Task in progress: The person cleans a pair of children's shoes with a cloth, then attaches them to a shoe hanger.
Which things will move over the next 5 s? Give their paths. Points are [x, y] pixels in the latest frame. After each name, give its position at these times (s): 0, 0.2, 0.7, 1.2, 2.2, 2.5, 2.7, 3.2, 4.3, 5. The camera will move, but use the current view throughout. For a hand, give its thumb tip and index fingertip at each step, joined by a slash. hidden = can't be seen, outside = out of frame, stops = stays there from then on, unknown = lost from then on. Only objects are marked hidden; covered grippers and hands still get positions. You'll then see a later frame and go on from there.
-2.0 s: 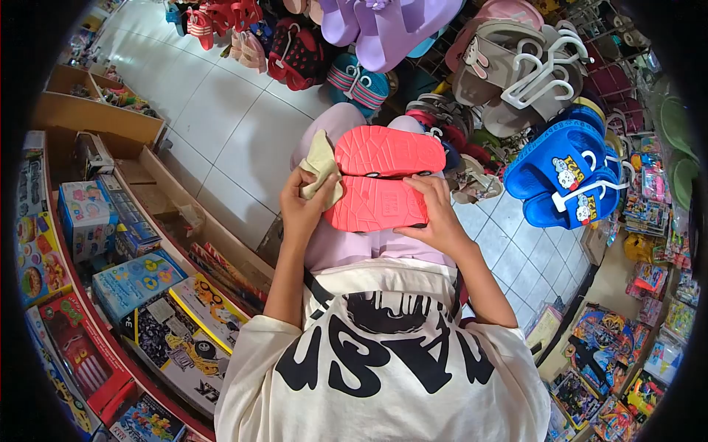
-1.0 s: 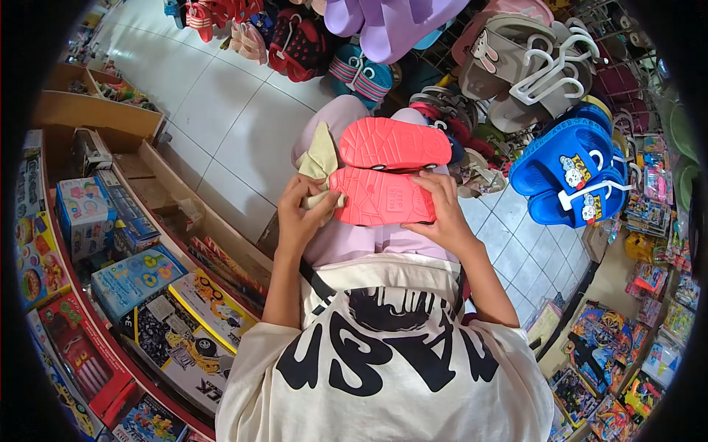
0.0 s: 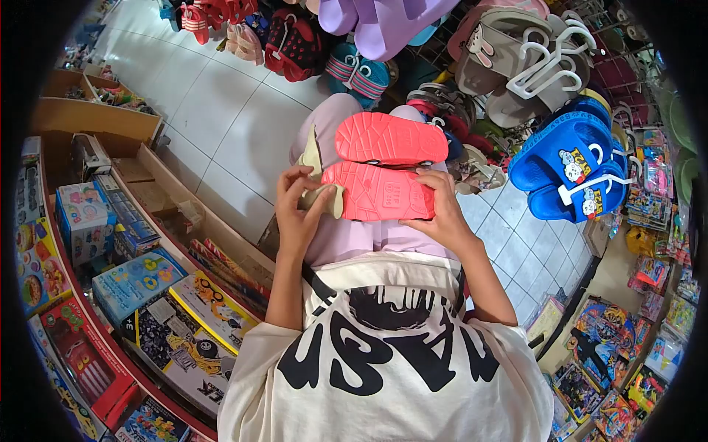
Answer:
coral red child's clog: [378, 192] [379, 189] [380, 196] [379, 196] [389, 194] [396, 196] [401, 197] [386, 203] stops
coral red child's clog: [391, 140] [391, 140] [391, 140] [391, 140] [391, 140] [391, 140] [391, 140] [389, 148] [380, 154] [380, 153]
pale yellow cloth: [315, 177] [316, 170] [308, 178] [290, 218] [322, 178] [362, 188] [352, 192] [288, 122] [337, 125] [346, 124]
left hand: [331, 188]/[318, 188] [330, 171]/[317, 173] [336, 192]/[318, 164] [227, 167]/[259, 155] [319, 192]/[313, 167] [423, 227]/[436, 204] [397, 231]/[396, 216] [272, 106]/[283, 96] [375, 128]/[368, 117] [381, 120]/[375, 106]
right hand: [403, 223]/[417, 178] [402, 221]/[415, 180] [402, 223]/[415, 182] [402, 224]/[416, 178] [405, 225]/[447, 171] [408, 223]/[452, 177] [406, 222]/[446, 180] [428, 180]/[445, 130] [405, 174]/[403, 128] [402, 176]/[414, 116]

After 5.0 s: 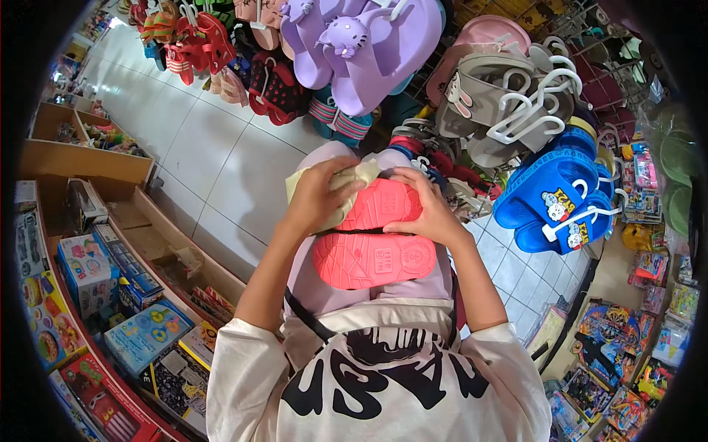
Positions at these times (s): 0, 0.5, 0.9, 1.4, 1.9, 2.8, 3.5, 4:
pale yellow cloth: [329, 189] [327, 192] [329, 189] [322, 193] [295, 188] [318, 188] [341, 196] [290, 192]
left hand: [362, 183]/[356, 167] [381, 194]/[378, 181] [381, 166]/[375, 158] [336, 198]/[325, 177] [301, 166]/[302, 166] [330, 185]/[325, 175] [351, 214]/[359, 201] [285, 172]/[286, 166]
right hand: [387, 233]/[396, 171] [384, 232]/[405, 162] [384, 231]/[412, 161] [384, 232]/[409, 166] [385, 231]/[411, 170] [383, 227]/[408, 167] [383, 233]/[408, 178] [384, 248]/[389, 190]

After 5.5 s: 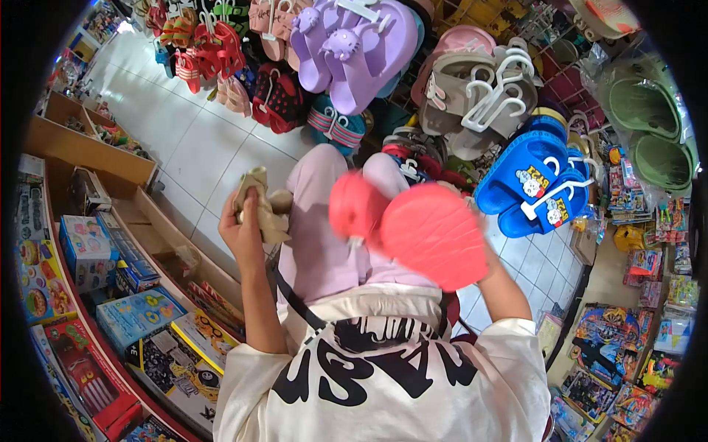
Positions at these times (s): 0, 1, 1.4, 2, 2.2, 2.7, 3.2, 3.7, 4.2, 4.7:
coral red child's clog: [434, 234] [401, 198] [390, 187] [390, 187] [390, 187] [390, 187] [390, 187] [390, 187] [390, 187] [383, 186]
coral red child's clog: [357, 208] [340, 196] [339, 198] [338, 201] [336, 199] [337, 199] [334, 197] [340, 193] [341, 186] [339, 201]
pale yellow cloth: [264, 207] [327, 230] stops
white plastic shoe hanger: [492, 98] [492, 98] [494, 94] [482, 102] [404, 186] [380, 214] [376, 212] [376, 191] [375, 184] [367, 192]
left hand: [254, 195]/[250, 184] [331, 171]/[317, 151] unknown
right hand: [440, 264]/[397, 234] [421, 189]/[412, 183] [484, 93]/[512, 86] [477, 102]/[498, 94] [399, 190]/[409, 168] [367, 210]/[371, 197] [366, 192]/[362, 185] [364, 171]/[364, 165] [365, 162]/[365, 153] [400, 139]/[397, 136]

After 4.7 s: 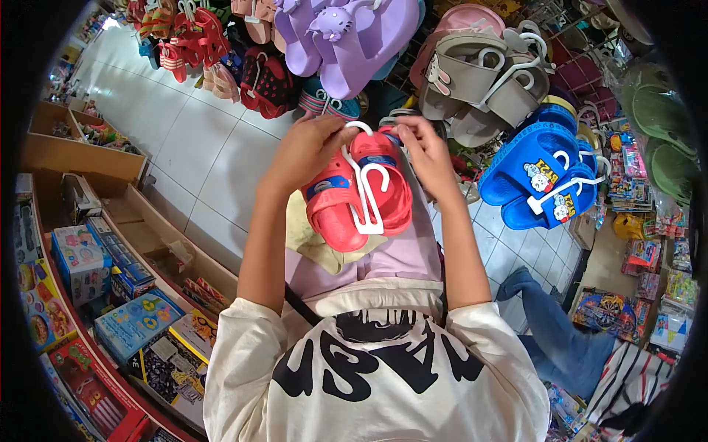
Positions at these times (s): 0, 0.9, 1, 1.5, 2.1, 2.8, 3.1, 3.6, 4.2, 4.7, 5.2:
coral red child's clog: [382, 182] [387, 185] [385, 184] [377, 181] [377, 181] [377, 181] [377, 181] [377, 181] [377, 181] [384, 179] [392, 168]
white plastic shoe hanger: [364, 185] [362, 188] [364, 188] [363, 191] [368, 210] [373, 168] [380, 180] [371, 213] [358, 194] stops
left hand: [353, 135]/[343, 136] [356, 135]/[342, 140] [359, 135]/[345, 139] [360, 134]/[343, 139] [351, 114]/[352, 110] [345, 150]/[331, 145] [359, 244]/[349, 226] [358, 251]/[332, 182] [344, 178]/[324, 153] [360, 145]/[357, 142] [357, 150]/[351, 143]
right hand: [399, 128]/[396, 123] [382, 148]/[390, 131] [377, 139]/[383, 126] [350, 205]/[356, 163] [363, 198]/[366, 190] [378, 153]/[374, 153] [380, 164]/[377, 163] [365, 205]/[367, 174] [354, 162]/[366, 149] [369, 150]/[384, 132] [376, 133]/[399, 122]

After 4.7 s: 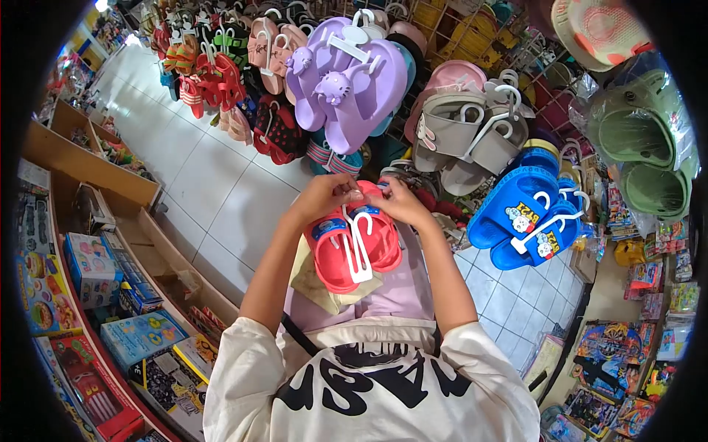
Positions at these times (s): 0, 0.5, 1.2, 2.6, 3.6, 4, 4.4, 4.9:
coral red child's clog: [377, 227] [383, 218] [373, 220] [366, 231] [372, 229] [441, 272] [525, 232] [503, 193]
coral red child's clog: [333, 240] [331, 240] [325, 235] [325, 237] [325, 234] [371, 233] [443, 165] [443, 144]
white plastic shoe hanger: [355, 240] [351, 241] [346, 233] [343, 230] [348, 216] [404, 231] [481, 169] [474, 150]
left hand: [358, 196]/[356, 193] [355, 200]/[351, 194] [343, 188]/[338, 184] [336, 178]/[331, 175] [322, 180]/[324, 176] [361, 203]/[363, 171] [363, 188]/[369, 167] [329, 176]/[341, 168]
right hand: [367, 200]/[382, 183] [372, 185]/[393, 175] [372, 196]/[390, 177] [373, 217]/[359, 186] [342, 162]/[341, 158] [426, 187]/[421, 180] [516, 123]/[511, 112] [515, 106]/[509, 101]

